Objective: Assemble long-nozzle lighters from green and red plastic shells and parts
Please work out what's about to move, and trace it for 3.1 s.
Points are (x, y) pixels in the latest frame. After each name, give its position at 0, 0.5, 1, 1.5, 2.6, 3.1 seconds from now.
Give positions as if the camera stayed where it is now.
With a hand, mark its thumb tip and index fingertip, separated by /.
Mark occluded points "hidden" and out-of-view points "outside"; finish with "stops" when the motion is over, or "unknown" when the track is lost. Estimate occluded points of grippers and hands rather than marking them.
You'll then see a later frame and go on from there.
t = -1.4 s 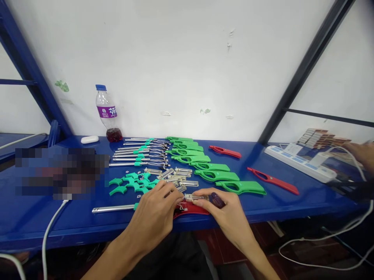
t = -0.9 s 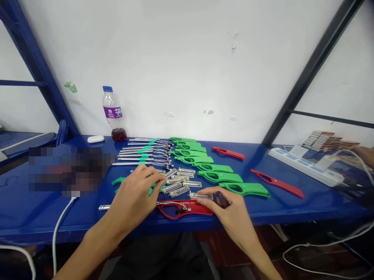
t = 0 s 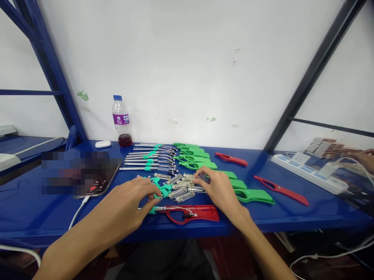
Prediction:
metal nozzle with teal collar and wires: (151, 210) (152, 208) (155, 212) (164, 202) (153, 172) (149, 168)
left hand: (158, 197)/(161, 198) (159, 207)/(161, 213) (162, 208)/(169, 209) (161, 202)/(171, 204) (157, 172)/(160, 175) (152, 168)/(155, 170)
right hand: (192, 175)/(195, 179) (201, 215)/(201, 205) (201, 213)/(202, 205) (201, 214)/(202, 205) (203, 210)/(204, 206) (203, 210)/(204, 205)

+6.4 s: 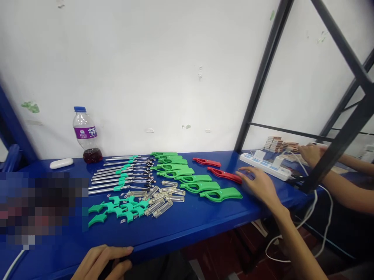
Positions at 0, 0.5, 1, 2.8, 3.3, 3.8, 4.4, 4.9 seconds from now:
screwdriver with dark purple handle: (248, 174) (242, 177) (243, 180) stops
right hand: (239, 172)/(239, 170) (241, 168)/(241, 168) (224, 176)/(224, 162) unknown

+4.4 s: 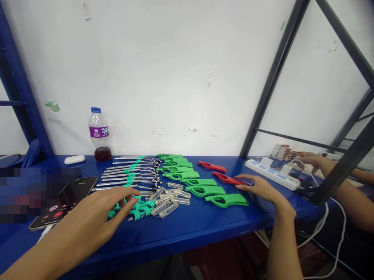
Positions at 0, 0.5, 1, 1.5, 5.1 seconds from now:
red lighter shell half with open inner side: (230, 180) (227, 178) (227, 179) (221, 175) (187, 222)
left hand: (138, 201)/(139, 194) (141, 202)/(142, 196) (140, 202)/(141, 196) (140, 204)/(139, 196) (121, 206)/(125, 198)
right hand: (236, 184)/(235, 177) (233, 180)/(233, 176) (237, 175)/(236, 170) (228, 180)/(226, 175) (239, 191)/(236, 187)

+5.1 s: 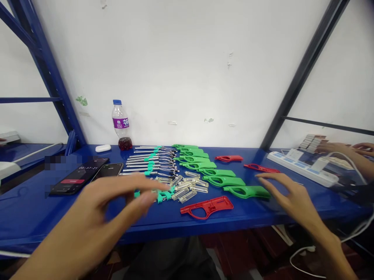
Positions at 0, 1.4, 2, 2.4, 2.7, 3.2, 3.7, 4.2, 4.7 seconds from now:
red lighter shell half with open inner side: (207, 208) (207, 208) (205, 207) (206, 208) (205, 213) (202, 211) stops
left hand: (148, 188)/(149, 181) (158, 173)/(165, 171) (166, 212)/(175, 201) (170, 214)/(178, 200) (168, 214)/(175, 202) (168, 212)/(176, 202) (167, 207)/(175, 201) (167, 212)/(176, 206) (165, 212)/(179, 208)
right hand: (261, 183)/(258, 179) (282, 179)/(279, 179) (213, 214)/(207, 202) (207, 218)/(203, 201) (207, 219)/(204, 215) (207, 221)/(203, 213) (207, 216)/(202, 213) (210, 214)/(202, 209) (210, 213)/(206, 213)

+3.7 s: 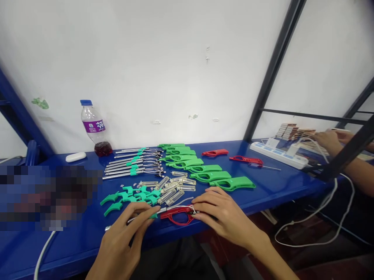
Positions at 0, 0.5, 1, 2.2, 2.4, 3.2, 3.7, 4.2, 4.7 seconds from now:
clear plastic fuel tank: hidden hidden hidden hidden hidden hidden (186, 181) (193, 169) (194, 172)
left hand: (151, 216)/(160, 207) (151, 221)/(162, 212) (149, 221)/(165, 213) (156, 221)/(164, 217) (156, 223)/(164, 213) unknown
right hand: (195, 217)/(190, 214) (198, 214)/(190, 210) (198, 213)/(194, 213) (198, 214)/(192, 212) (198, 215)/(191, 213) (271, 159)/(268, 152) (192, 181)/(191, 177) (198, 170)/(199, 171) (199, 174)/(198, 167)

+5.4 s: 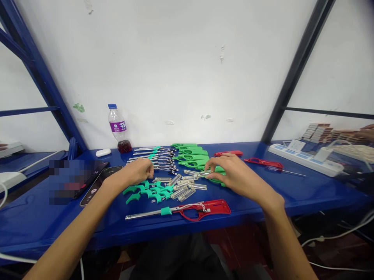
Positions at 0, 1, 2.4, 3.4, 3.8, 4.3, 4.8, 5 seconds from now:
clear plastic fuel tank: (202, 174) (176, 174) (163, 175) (207, 190) stops
teal plastic trigger: hidden hidden hidden (146, 192) (175, 198) (189, 207) (187, 210) (188, 213)
left hand: (156, 176)/(153, 174) (158, 178)/(159, 180) (149, 172)/(154, 174) (150, 191)/(152, 195) (166, 193)/(170, 199) (181, 204)/(186, 209) (178, 210)/(178, 214) (178, 207)/(181, 216)
right hand: (207, 175)/(206, 172) (180, 178)/(171, 173) (176, 183)/(159, 175) (213, 188)/(212, 188) (206, 214)/(206, 208) (206, 207)/(205, 212) unknown

